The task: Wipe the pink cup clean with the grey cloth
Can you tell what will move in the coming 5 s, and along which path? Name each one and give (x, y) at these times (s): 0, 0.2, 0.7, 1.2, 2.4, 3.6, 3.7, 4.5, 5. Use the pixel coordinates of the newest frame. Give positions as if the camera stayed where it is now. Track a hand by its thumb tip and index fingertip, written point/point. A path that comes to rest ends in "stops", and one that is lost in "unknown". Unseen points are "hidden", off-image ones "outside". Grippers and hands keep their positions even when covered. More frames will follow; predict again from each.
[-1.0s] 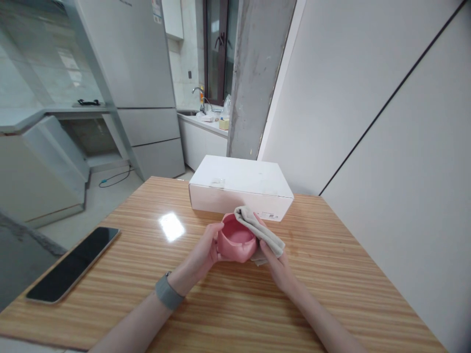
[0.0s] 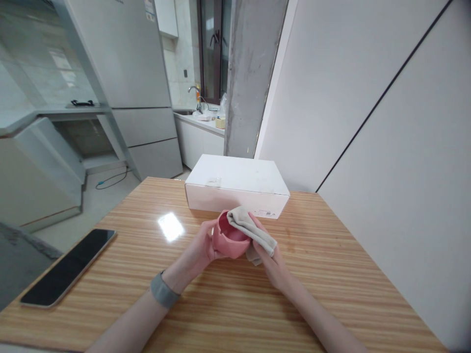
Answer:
pink faceted cup: (231, 237) (232, 242) (234, 242) (228, 234) (230, 250) (234, 254) (235, 249) (236, 241) (236, 247)
left hand: (222, 222)/(228, 219) (221, 219)/(234, 221) (221, 219)/(237, 227) (215, 217)/(228, 216) (220, 221)/(227, 227) (225, 242)/(234, 228) (226, 242)/(234, 225) (224, 229)/(230, 216) (230, 248)/(234, 221)
right hand: (253, 239)/(251, 214) (256, 239)/(250, 216) (257, 236)/(247, 220) (252, 241)/(250, 219) (253, 241)/(246, 220) (258, 237)/(246, 226) (257, 237)/(246, 224) (260, 233)/(251, 217) (255, 236)/(247, 222)

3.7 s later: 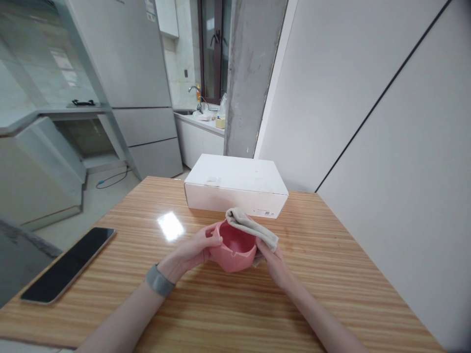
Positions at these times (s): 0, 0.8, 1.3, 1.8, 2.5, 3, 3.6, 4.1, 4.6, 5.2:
pink faceted cup: (234, 248) (235, 240) (234, 246) (236, 236) (235, 244) (232, 234) (237, 243) (232, 237) (231, 234) (236, 243)
left hand: (225, 240)/(233, 224) (223, 228)/(229, 216) (228, 247)/(233, 220) (222, 219)/(235, 215) (232, 243)/(235, 220) (227, 224)/(230, 212) (231, 241)/(236, 223) (236, 240)/(230, 212) (219, 218)/(229, 213) (229, 240)/(237, 221)

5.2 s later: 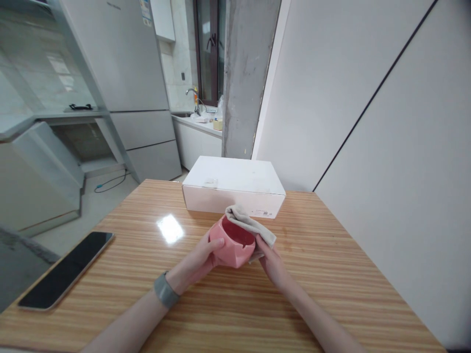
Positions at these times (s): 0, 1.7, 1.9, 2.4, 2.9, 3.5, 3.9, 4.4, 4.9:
pink faceted cup: (233, 243) (231, 237) (232, 239) (229, 237) (228, 233) (231, 236) (235, 241) (229, 234) (228, 234)
left hand: (227, 241)/(235, 221) (217, 222)/(234, 217) (216, 224)/(235, 223) (215, 222)/(228, 216) (221, 227)/(226, 214) (219, 227)/(227, 217) (226, 239)/(230, 223) (229, 239)/(221, 218) (218, 223)/(226, 211)

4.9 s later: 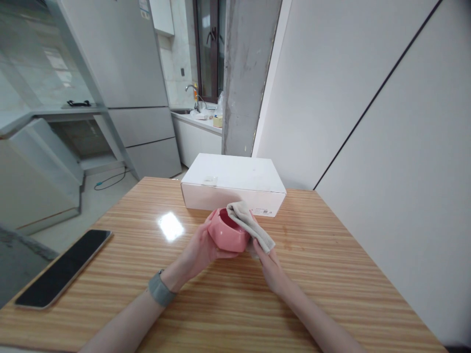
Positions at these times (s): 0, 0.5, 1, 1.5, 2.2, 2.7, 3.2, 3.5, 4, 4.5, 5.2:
left hand: (218, 221)/(226, 209) (222, 231)/(234, 215) (228, 241)/(226, 212) (218, 222)/(219, 207) (232, 244)/(225, 216) (232, 241)/(224, 215) (233, 237)/(213, 213) (222, 227)/(220, 213) (230, 237)/(222, 216) (226, 232)/(217, 210) (226, 231)/(221, 212)

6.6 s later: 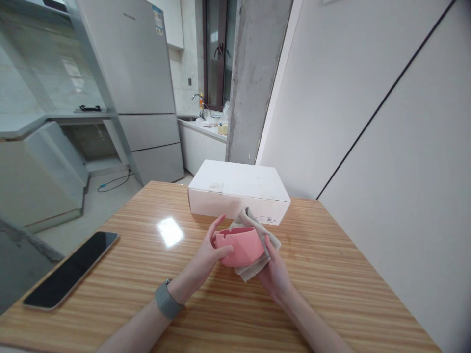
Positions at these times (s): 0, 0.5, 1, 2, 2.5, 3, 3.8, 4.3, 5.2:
pink faceted cup: (239, 246) (229, 239) (239, 239) (231, 240) (238, 234) (234, 239) (239, 236) (232, 239) (237, 241)
grey cloth: (260, 240) (255, 242) (260, 241) (255, 239) (262, 238) (258, 240) (264, 237) (249, 240) (259, 237)
left hand: (234, 246)/(224, 216) (228, 231)/(214, 214) (227, 235)/(222, 220) (221, 224)/(233, 224) (219, 223)/(236, 224) (224, 227)/(233, 225) (223, 224)/(238, 227) (229, 229)/(230, 224) (229, 232)/(233, 226)
right hand: (266, 232)/(247, 229) (255, 247)/(249, 233) (266, 232)/(255, 226) (255, 243)/(251, 230) (264, 239)/(259, 228) (252, 253)/(253, 233) (262, 241)/(259, 229) (248, 256)/(244, 230) (256, 247)/(253, 230)

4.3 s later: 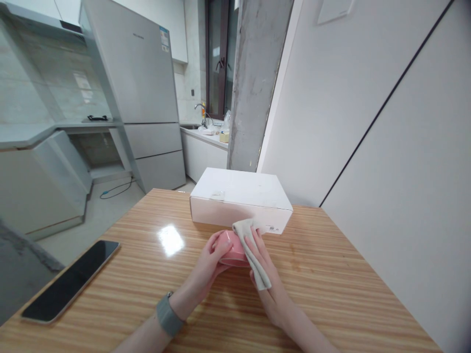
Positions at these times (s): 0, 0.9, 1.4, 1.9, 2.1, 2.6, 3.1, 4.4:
pink faceted cup: (234, 249) (239, 251) (249, 251) (247, 257) (247, 262) (240, 262) stops
grey cloth: (252, 250) (261, 247) (273, 247) (269, 247) (269, 249) (264, 255) (262, 251) (259, 250)
left hand: (231, 239)/(232, 233) (231, 242)/(235, 236) (233, 243)/(241, 241) (235, 244)/(245, 249) (239, 248)/(246, 255) (229, 240)/(240, 239) (232, 240)/(244, 244) (226, 240)/(235, 232)
right hand: (250, 267)/(246, 240) (259, 258)/(255, 240) (274, 239)/(266, 232) (265, 253)/(261, 231) (266, 246)/(259, 231) (264, 243)/(254, 235) (258, 253)/(253, 234) (255, 259)/(251, 235)

